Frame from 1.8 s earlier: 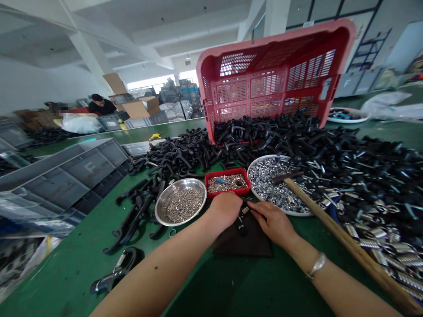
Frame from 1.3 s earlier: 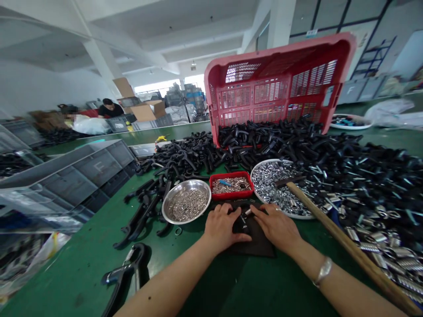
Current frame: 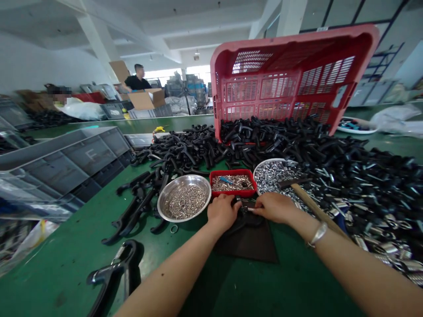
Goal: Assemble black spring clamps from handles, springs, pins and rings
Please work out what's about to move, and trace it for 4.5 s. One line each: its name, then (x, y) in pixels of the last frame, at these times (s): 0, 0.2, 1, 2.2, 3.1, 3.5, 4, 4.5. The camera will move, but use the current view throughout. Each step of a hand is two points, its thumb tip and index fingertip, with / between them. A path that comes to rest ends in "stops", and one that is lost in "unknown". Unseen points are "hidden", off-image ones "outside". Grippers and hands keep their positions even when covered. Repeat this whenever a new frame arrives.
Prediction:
black spring clamp: (244, 217) (243, 216) (231, 226) (244, 218) (244, 220) (236, 223) (234, 219) (233, 219)
left hand: (239, 201)/(233, 197) (241, 203)/(234, 196) (192, 199)/(192, 198) (234, 209)/(234, 208) (242, 206)/(243, 210) (237, 198)/(235, 207) (230, 201)/(235, 201) (227, 203)/(230, 200)
right hand: (254, 210)/(259, 212) (249, 204)/(254, 204) (193, 197)/(196, 193) (264, 206)/(261, 206) (256, 209)/(252, 208) (239, 204)/(236, 203) (245, 211)/(242, 211) (245, 212)/(243, 213)

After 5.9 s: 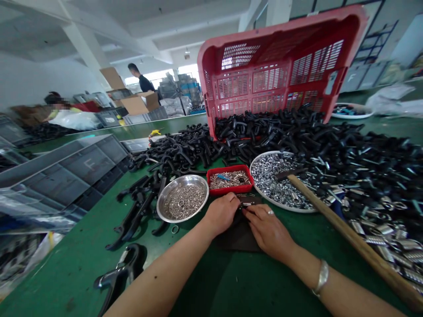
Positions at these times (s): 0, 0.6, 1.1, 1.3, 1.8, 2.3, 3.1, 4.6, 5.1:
black spring clamp: (241, 214) (241, 213) (241, 213) (240, 212) (244, 212) (242, 212) (241, 212) (129, 262) hidden
wooden-handled hammer: (332, 218) (332, 218) (332, 218) (332, 218) (326, 212) (300, 236) (303, 225) (331, 221) (331, 221)
left hand: (237, 205)/(238, 206) (238, 205)/(239, 204) (238, 206)/(240, 205) (238, 205)/(240, 205) (241, 223)/(242, 207) (238, 226)/(243, 207) (236, 224)/(243, 207) (124, 275)/(121, 248) unknown
right hand: (252, 222)/(242, 212) (252, 222)/(242, 212) (252, 221)/(243, 212) (251, 222)/(241, 213) (328, 218)/(322, 206) (325, 263)/(305, 228) (327, 250)/(302, 222) unknown

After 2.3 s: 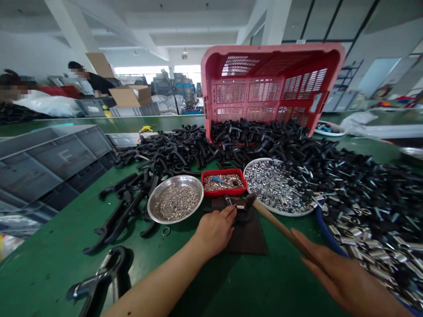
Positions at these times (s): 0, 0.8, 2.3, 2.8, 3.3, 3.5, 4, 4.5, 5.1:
black spring clamp: (238, 214) (239, 214) (132, 252) hidden hidden hidden hidden hidden hidden
wooden-handled hammer: (291, 238) (294, 227) (313, 223) stops
black clamp handle with knob: hidden hidden hidden hidden (236, 157) (239, 165) (254, 211) (265, 184) (262, 184)
silver coil spring: hidden hidden hidden hidden hidden hidden hidden (351, 219) (333, 215)
left hand: (232, 228)/(237, 210) (231, 226)/(238, 210) (113, 280)/(108, 251) unknown
right hand: (311, 262)/(295, 230) (314, 250)/(293, 224) unknown

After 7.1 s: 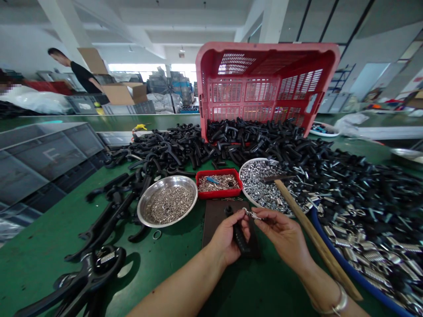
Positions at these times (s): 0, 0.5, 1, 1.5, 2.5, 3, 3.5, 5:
black clamp handle with knob: (237, 232) (243, 236) (247, 241) (249, 245) (238, 243) (239, 238) (242, 240) (230, 222)
silver coil spring: (253, 215) (258, 219) (256, 212) (253, 210) (237, 212) (237, 210) (242, 212) (233, 199)
small silver ring connector: (245, 211) (250, 216) (249, 219) (251, 220) hidden hidden hidden hidden
left hand: (243, 210)/(245, 214) (248, 217)/(250, 217) (252, 219)/(248, 218) (258, 229)/(260, 236) (246, 229)/(251, 231) (242, 221)/(253, 218) (248, 214)/(253, 220) (223, 208)/(236, 223)
right hand: (259, 222)/(258, 218) (261, 223)/(257, 215) (254, 216)/(254, 205) (249, 219)/(246, 207) (255, 227)/(249, 222) (258, 218)/(255, 210) (250, 228)/(257, 226) (242, 240)/(232, 227)

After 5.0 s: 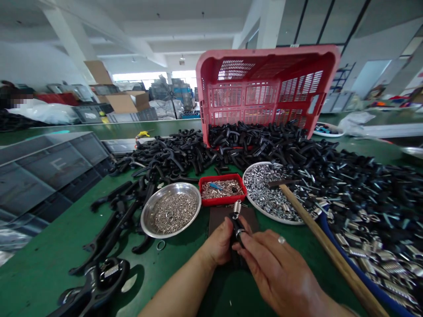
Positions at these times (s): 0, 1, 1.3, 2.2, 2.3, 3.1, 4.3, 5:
black clamp handle with knob: (235, 233) (239, 227) (238, 227) (234, 228) (232, 230) (241, 231) (233, 245) (231, 235)
silver coil spring: (237, 208) (236, 205) (229, 206) (231, 207) (231, 206) (243, 213) (251, 234) (248, 230)
left hand: (227, 218)/(241, 233) (245, 212)/(244, 218) (243, 215)/(246, 215) (238, 208)/(240, 218) (239, 209)/(241, 218) (262, 250)/(250, 232) (242, 257)/(241, 244) (243, 253)/(235, 229)
right hand: (248, 253)/(238, 239) (253, 223)/(253, 225) (254, 208)/(258, 241) (249, 219)/(253, 219) (251, 216)/(255, 227) (255, 227)/(260, 247) (255, 232)/(247, 236) (251, 229)/(245, 228)

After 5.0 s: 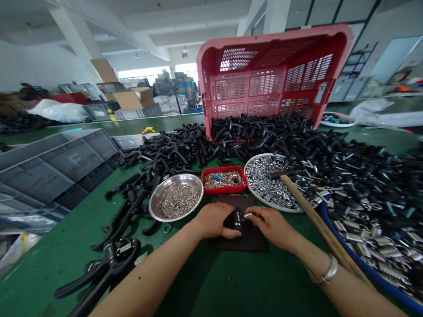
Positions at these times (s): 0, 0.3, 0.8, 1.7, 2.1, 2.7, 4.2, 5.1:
black clamp handle with knob: (231, 220) (225, 215) (228, 218) (232, 231) (229, 230) (226, 221) (233, 228) (230, 217)
silver coil spring: (248, 216) (250, 214) (252, 215) (246, 225) (248, 227) (250, 222) (251, 222) (244, 209)
left hand: (242, 236)/(235, 215) (234, 229)/(233, 208) (240, 231)/(231, 209) (232, 229)/(235, 231) (239, 239)/(235, 229) (236, 238)/(232, 217) (241, 247)/(232, 219) (242, 228)/(229, 209)
right hand: (250, 215)/(245, 214) (253, 212)/(249, 213) (254, 214)/(249, 216) (248, 220)/(246, 228) (249, 224)/(246, 227) (252, 221)/(251, 220) (254, 221)/(251, 219) (253, 214)/(250, 214)

